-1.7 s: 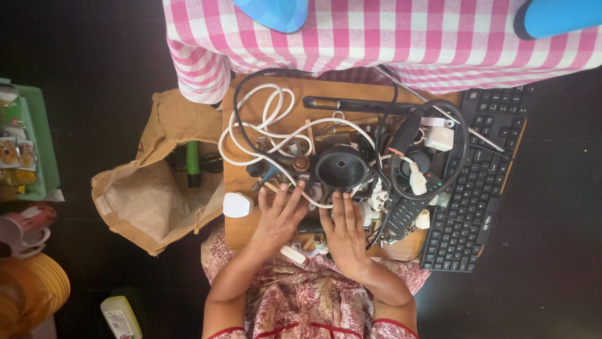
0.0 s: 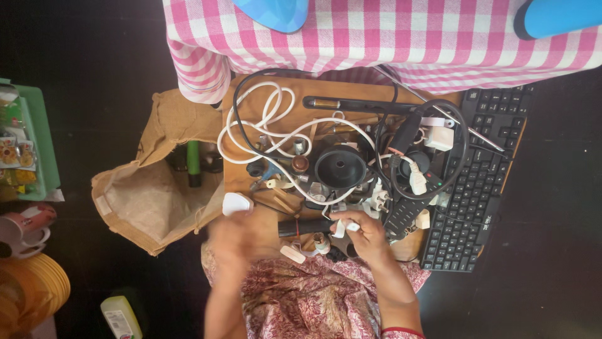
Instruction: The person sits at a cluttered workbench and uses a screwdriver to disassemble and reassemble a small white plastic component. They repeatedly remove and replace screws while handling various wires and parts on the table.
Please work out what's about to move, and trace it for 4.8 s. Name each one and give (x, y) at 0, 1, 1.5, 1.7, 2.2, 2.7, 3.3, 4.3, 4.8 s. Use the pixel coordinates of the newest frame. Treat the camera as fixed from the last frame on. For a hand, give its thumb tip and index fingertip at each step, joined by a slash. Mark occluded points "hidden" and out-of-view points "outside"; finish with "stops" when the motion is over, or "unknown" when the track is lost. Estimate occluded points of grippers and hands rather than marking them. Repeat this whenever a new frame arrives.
left hand: (251, 231)/(244, 220) (275, 220)/(279, 208) (310, 214)/(316, 198) (312, 213)/(316, 198) (314, 220)/(312, 220) (312, 207)/(311, 204) (301, 201)/(300, 196) (206, 187)/(201, 187) (279, 209)/(285, 197)
right hand: (345, 222)/(339, 215) (342, 215)/(343, 202) (344, 211)/(340, 203) (333, 212)/(333, 201) (339, 208)/(338, 201) (333, 217)/(331, 209) (327, 224)/(331, 213) (336, 209)/(333, 201) (337, 210)/(334, 202)

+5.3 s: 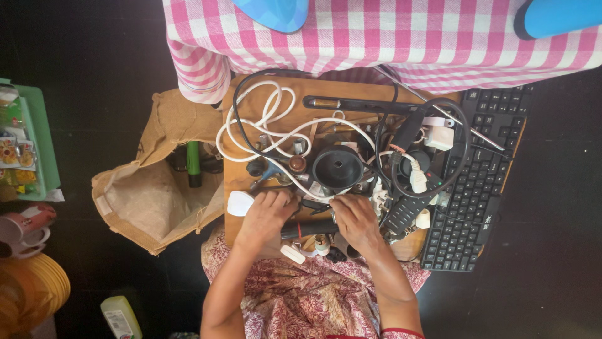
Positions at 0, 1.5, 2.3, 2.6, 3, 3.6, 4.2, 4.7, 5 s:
blue Y-shaped socket wrench: (271, 169) (271, 169) (275, 177) (277, 190) (290, 214) (216, 212) (183, 200) (177, 190) (176, 192)
left hand: (285, 212)/(297, 200) (253, 183)/(245, 181) (272, 193)/(263, 184) (275, 204)/(268, 199) (278, 227)/(267, 221) (203, 228)/(207, 219) (180, 218)/(177, 208) (175, 209)/(171, 204) (173, 206)/(169, 201)

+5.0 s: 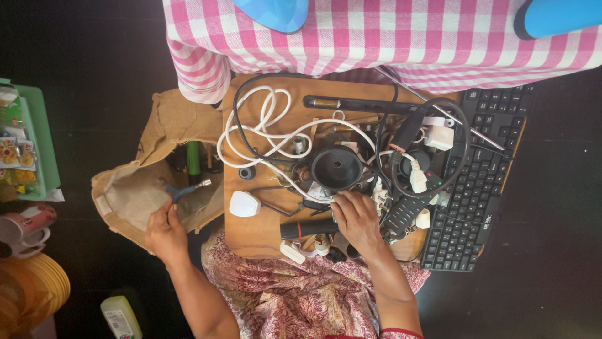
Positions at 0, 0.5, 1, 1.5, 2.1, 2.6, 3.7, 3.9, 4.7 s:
white three-pin plug: (244, 203) (244, 203) (248, 203) (290, 217) (264, 190) (268, 187) (285, 190) (312, 201) (356, 190)
blue Y-shaped socket wrench: (176, 193) (288, 233) (371, 179) (358, 182) (358, 182) (358, 182) (358, 182) (358, 182) hidden
left hand: (173, 207)/(168, 201) (269, 248)/(268, 246) (252, 211)/(242, 186) (295, 237)/(295, 205) (255, 199)/(272, 175) (270, 196)/(271, 170) (282, 199)/(290, 177) (314, 211)/(314, 184) (358, 202)/(359, 173)
right hand: (333, 203)/(337, 197) (317, 253)/(320, 230) (379, 200)/(386, 192) (335, 233)/(342, 215) (273, 198)/(280, 194) (283, 195)/(279, 185) (303, 203)/(307, 194) (337, 208)/(337, 196) (379, 193)/(379, 186)

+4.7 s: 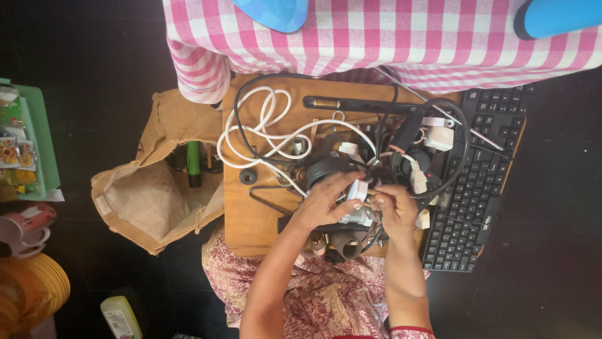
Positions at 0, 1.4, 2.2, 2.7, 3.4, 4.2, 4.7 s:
white three-pin plug: (357, 191) (357, 191) (353, 188) (351, 191) (348, 189) (346, 188) (345, 185)
left hand: (359, 203)/(360, 174) (357, 203)/(358, 175) (353, 198)/(355, 170) (351, 200)/(355, 171) (347, 199)/(351, 171) (344, 197)/(349, 169) (346, 193)/(348, 166)
right hand: (380, 194)/(380, 186) (387, 196)/(386, 191) (361, 216)/(360, 208) (362, 214)/(359, 205) (358, 205)/(355, 199) (352, 208)/(351, 206) (347, 210)/(345, 208)

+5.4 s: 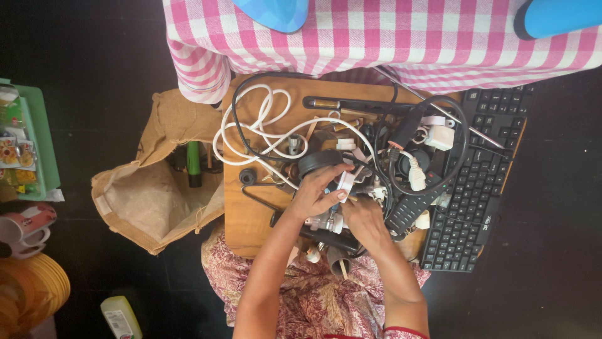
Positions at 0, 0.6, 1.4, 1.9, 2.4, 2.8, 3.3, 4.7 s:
short grey pipe: (339, 263) (339, 263) (339, 263) (339, 263) (339, 263) (339, 263) (375, 233) hidden
right hand: (346, 206)/(345, 204) (350, 215)/(347, 204) (353, 209)/(354, 198) (367, 207)/(363, 194) (352, 206)/(356, 197) (369, 283)/(373, 275) (357, 232)/(358, 227) (369, 240)/(370, 231)

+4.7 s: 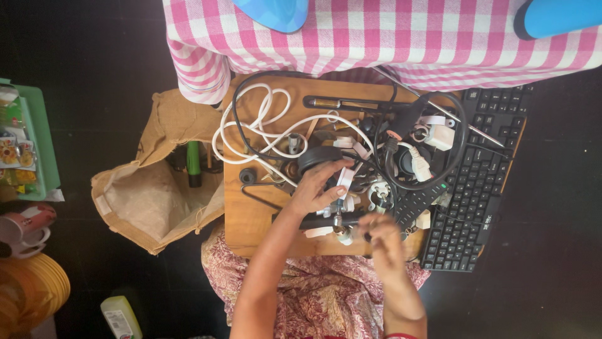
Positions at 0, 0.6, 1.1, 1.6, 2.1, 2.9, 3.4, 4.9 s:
white three-pin plug: (345, 181) (353, 188) (353, 189) (354, 187) (355, 188) stops
left hand: (345, 191)/(348, 162) (353, 207)/(357, 174) (354, 208)/(359, 173) (353, 205)/(356, 170) (353, 207)/(356, 174) (352, 206)/(357, 173) (353, 205)/(356, 171) (356, 209)/(362, 171)
right hand: (369, 239)/(370, 230) (375, 192)/(375, 185) (370, 190)/(372, 185) (371, 189)/(373, 185) (372, 189)/(374, 184) (375, 192)/(377, 184) (375, 191)/(379, 184) (373, 187)/(377, 183)

